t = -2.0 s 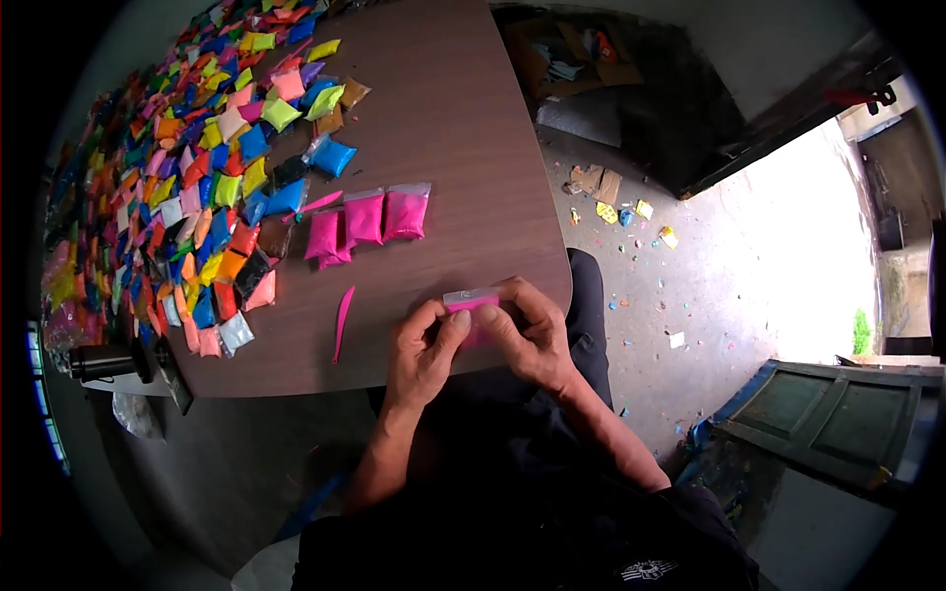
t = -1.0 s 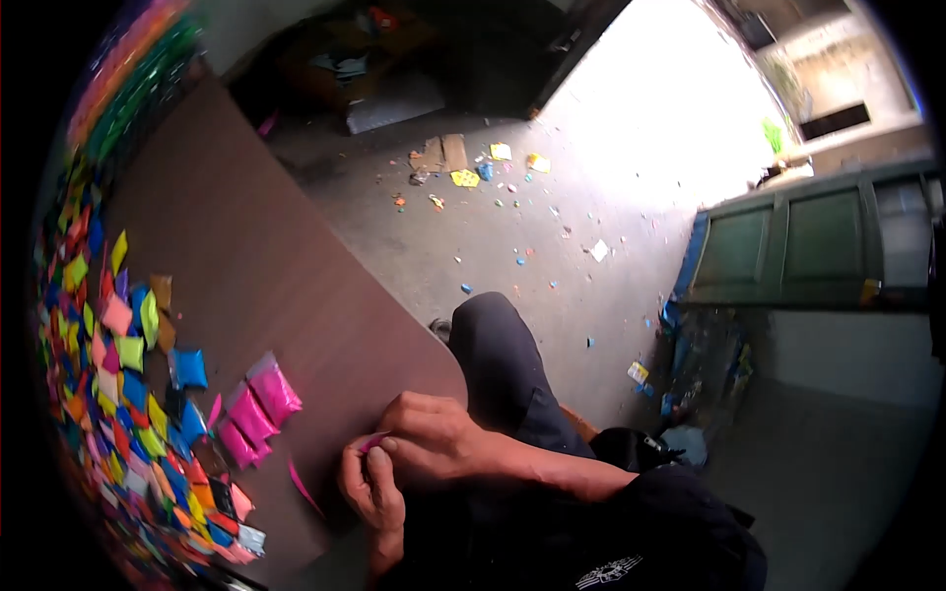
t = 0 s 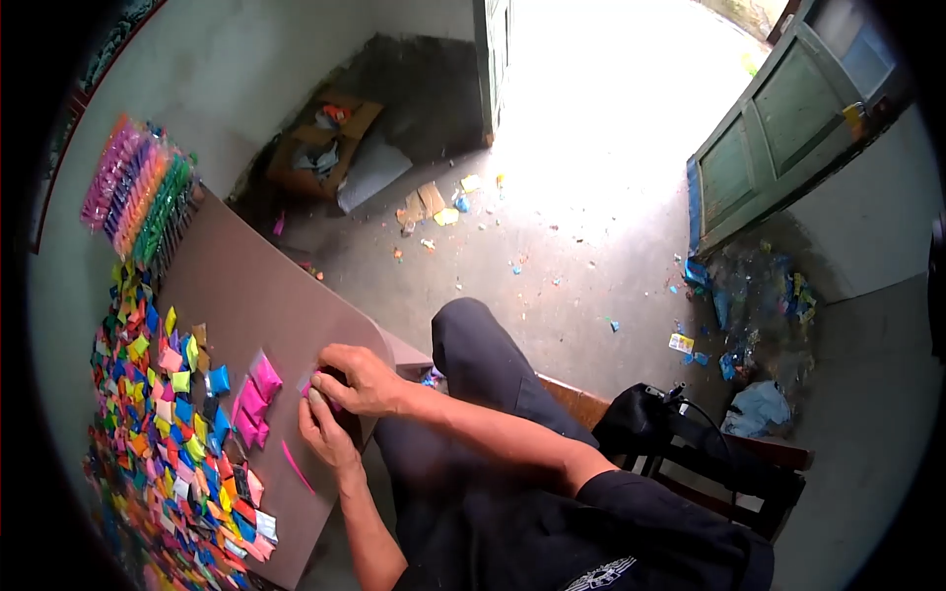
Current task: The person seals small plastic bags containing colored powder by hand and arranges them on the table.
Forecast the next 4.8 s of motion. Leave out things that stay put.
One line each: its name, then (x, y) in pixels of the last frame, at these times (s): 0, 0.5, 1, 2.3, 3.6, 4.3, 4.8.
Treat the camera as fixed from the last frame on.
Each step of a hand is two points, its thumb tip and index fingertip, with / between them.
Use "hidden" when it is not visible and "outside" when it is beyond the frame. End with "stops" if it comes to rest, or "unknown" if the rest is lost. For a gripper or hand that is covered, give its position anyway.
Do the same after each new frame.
pink powder zip bag: (307, 389) (308, 379) (308, 385) (299, 382) (325, 374) (326, 366) (322, 361)
left hand: (309, 391)/(322, 382) (309, 391)/(325, 389) (310, 391)/(322, 379) (305, 395)/(324, 384) (307, 358)/(317, 361) (308, 349)/(320, 360) (303, 353)/(317, 368)
right hand: (318, 380)/(322, 369) (316, 377)/(317, 364) (316, 378)/(317, 364) (307, 376)/(318, 373) (321, 353)/(320, 346) stops

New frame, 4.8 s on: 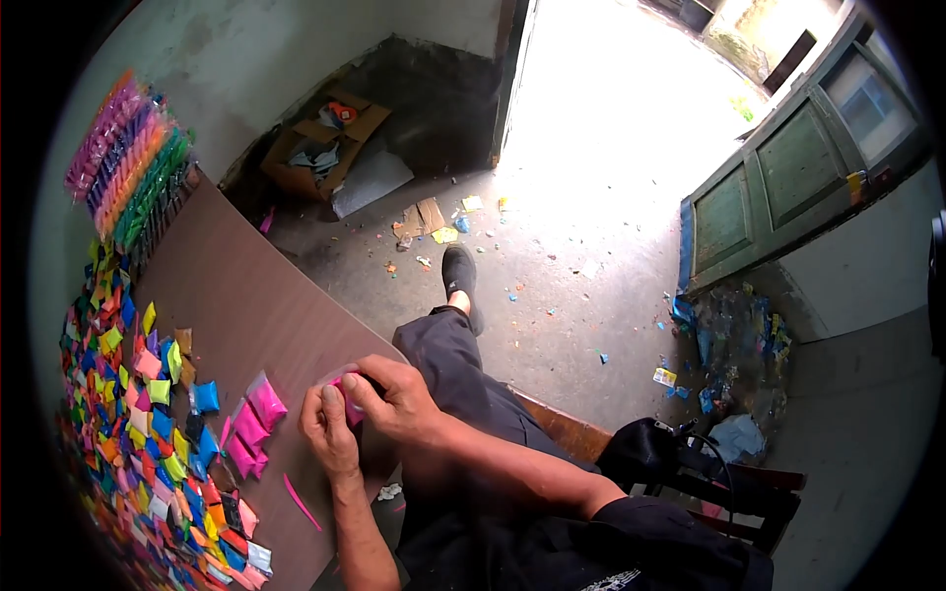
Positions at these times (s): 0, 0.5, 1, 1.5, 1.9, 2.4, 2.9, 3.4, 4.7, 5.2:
pink powder zip bag: (347, 396) (343, 390) (342, 381) (345, 372) (354, 366) (348, 369) (344, 378) (343, 386) (350, 406) (345, 410)
left hand: (326, 386)/(339, 402) (326, 385)/(336, 409) (327, 386)/(335, 413) (336, 386)/(344, 410) (344, 384)/(349, 406) (340, 382)/(348, 401) (331, 383)/(341, 398) (328, 385)/(340, 397) (333, 387)/(342, 395) (341, 409)/(346, 415)
right hand: (346, 382)/(354, 380) (348, 382)/(351, 380) (347, 382)/(349, 367) (352, 376)/(352, 359) (359, 367)/(360, 351) (355, 375)/(357, 354) (353, 379)/(352, 359) (352, 381)/(354, 370) (350, 390)/(349, 382) (349, 393)/(349, 385)

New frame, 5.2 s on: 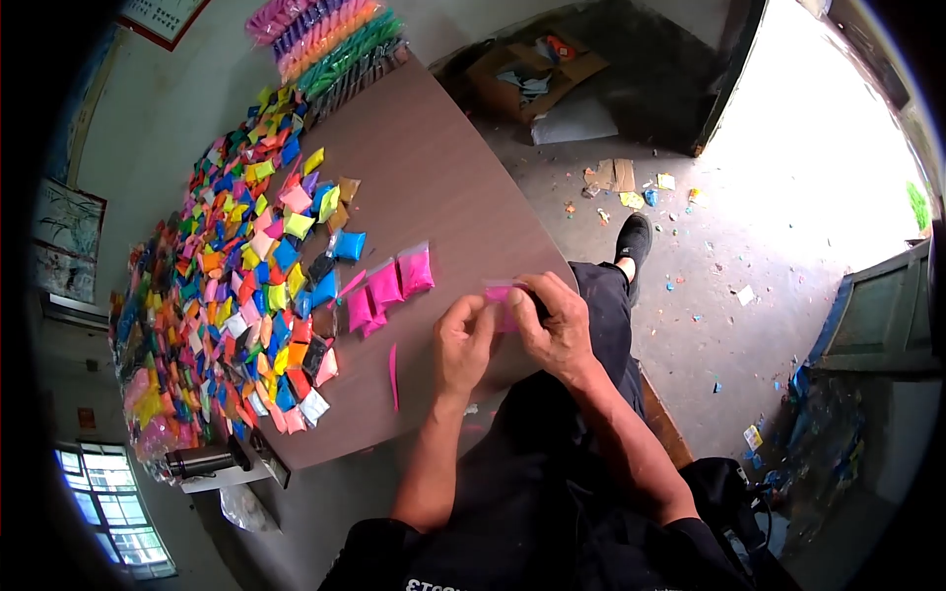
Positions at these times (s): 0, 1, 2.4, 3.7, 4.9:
pink powder zip bag: (501, 307) (503, 313) (502, 301) (507, 289) (503, 304)

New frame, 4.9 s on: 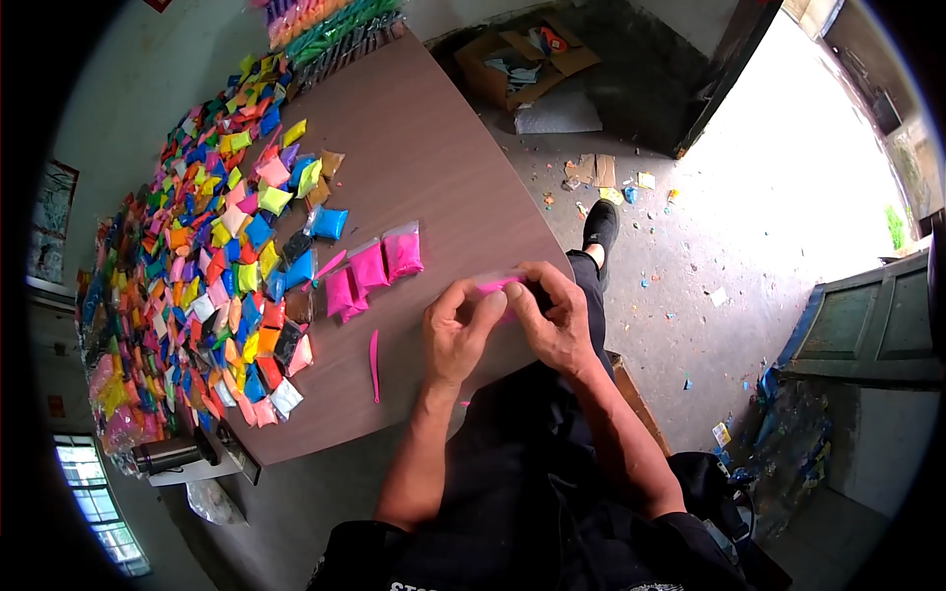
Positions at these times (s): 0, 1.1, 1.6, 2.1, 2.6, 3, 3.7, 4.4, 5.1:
pink powder zip bag: (501, 293) (486, 314) (497, 320) (500, 316) (504, 318) (514, 319) (510, 317) (540, 330) (537, 326)
pink plastic knife: (374, 365) hidden (384, 356) hidden hidden hidden hidden (524, 335) (525, 334)
left hand: (496, 292)/(498, 292) (431, 335)/(419, 325) (379, 365)/(376, 362) (476, 319)/(473, 319) (476, 334)/(471, 336) (496, 323)/(492, 322) (489, 309)/(484, 309) (522, 338)/(515, 335) (521, 335)/(515, 336)
right hand: (510, 290)/(513, 276) (498, 301)/(503, 277) (515, 327)/(522, 299) (509, 354)/(504, 334) (513, 357)/(510, 336) (518, 361)/(512, 340) (516, 359)/(513, 341) (555, 343)/(564, 328) (552, 341)/(559, 331)

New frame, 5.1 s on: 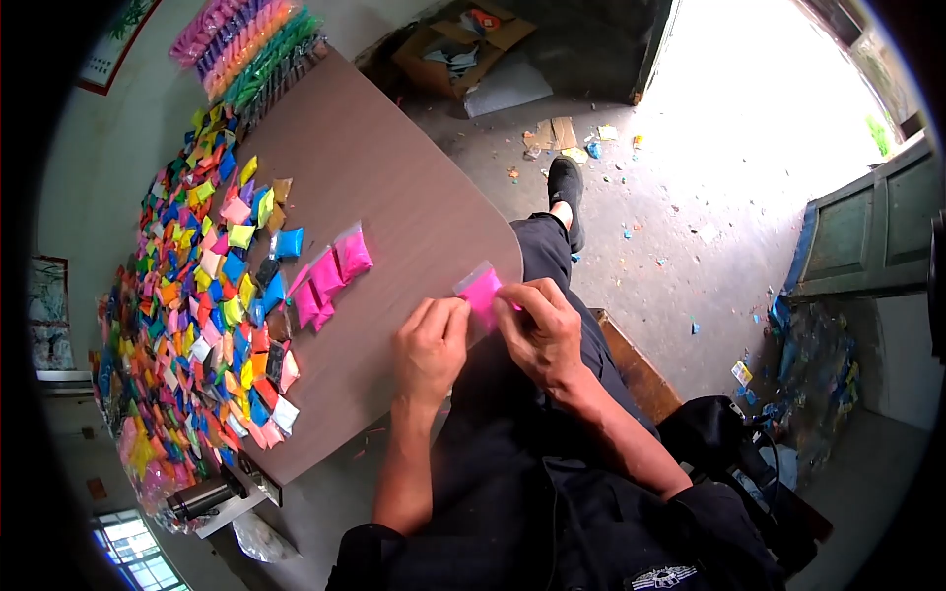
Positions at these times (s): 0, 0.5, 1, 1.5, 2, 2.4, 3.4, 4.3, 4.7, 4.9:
pink powder zip bag: (480, 293) (485, 293) (490, 297) (492, 298) (499, 305) (493, 297) (477, 300) (366, 337) (338, 342) (335, 343)
pink plastic knife: (465, 302) (466, 302) (468, 295) (460, 268) (460, 259) (439, 227) (332, 347) (315, 366) stops
left hand: (467, 305)/(462, 307) (460, 306)/(456, 304) (462, 304)/(458, 302) (455, 279)/(449, 279) (454, 265)/(449, 267) (430, 244)/(423, 245) (327, 361)/(324, 360) (310, 380)/(306, 379) stops
right hand: (500, 304)/(504, 293) (503, 304)/(509, 294) (507, 304)/(513, 296) (507, 307)/(515, 298) (517, 312)/(521, 305) (508, 311)/(513, 298) (476, 328)/(464, 276) (379, 360)/(350, 333) (346, 359)/(320, 336) (344, 360)/(318, 338)

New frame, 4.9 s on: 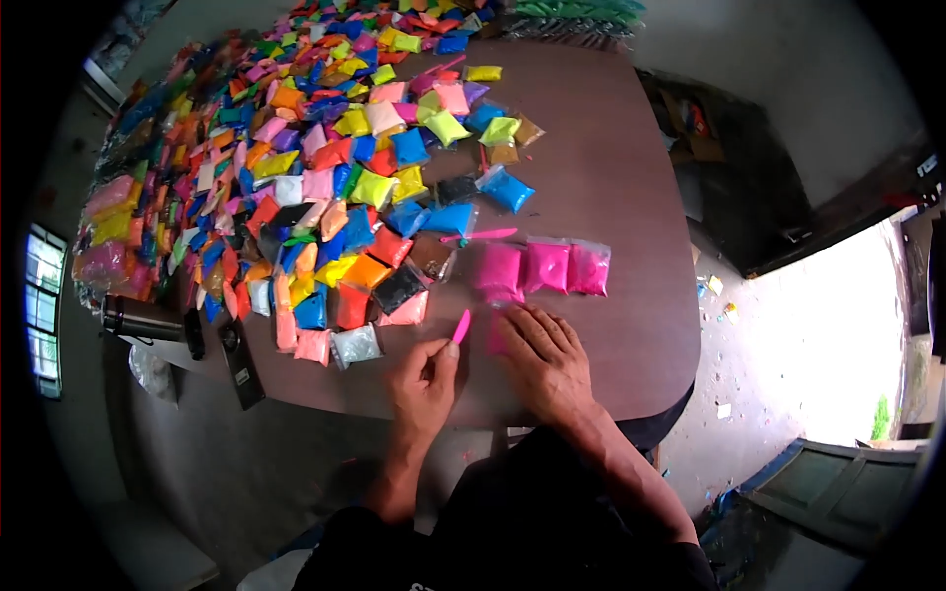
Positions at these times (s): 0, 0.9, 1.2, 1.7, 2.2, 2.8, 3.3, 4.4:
pink plastic knife: (460, 332) (459, 346) (465, 352) (456, 359) (456, 359) (456, 359) (456, 359) hidden
pink powder zip bag: hidden (311, 140) (311, 140) (311, 140) (321, 133) (278, 113) (628, 379) (749, 418)
left hand: (452, 346)/(447, 343) (451, 360)/(447, 362) (457, 360)/(446, 360) (363, 144)/(356, 145) (336, 140)/(325, 119) (290, 122)/(269, 116) (624, 398)/(624, 361) (741, 415)/(728, 417)
right hand: (507, 356)/(505, 321) (511, 368)/(511, 335) (526, 377)/(526, 349) (530, 370)/(529, 345) (532, 365)/(532, 343) (536, 367)/(537, 347) (627, 384)/(624, 364) (745, 412)/(734, 404)

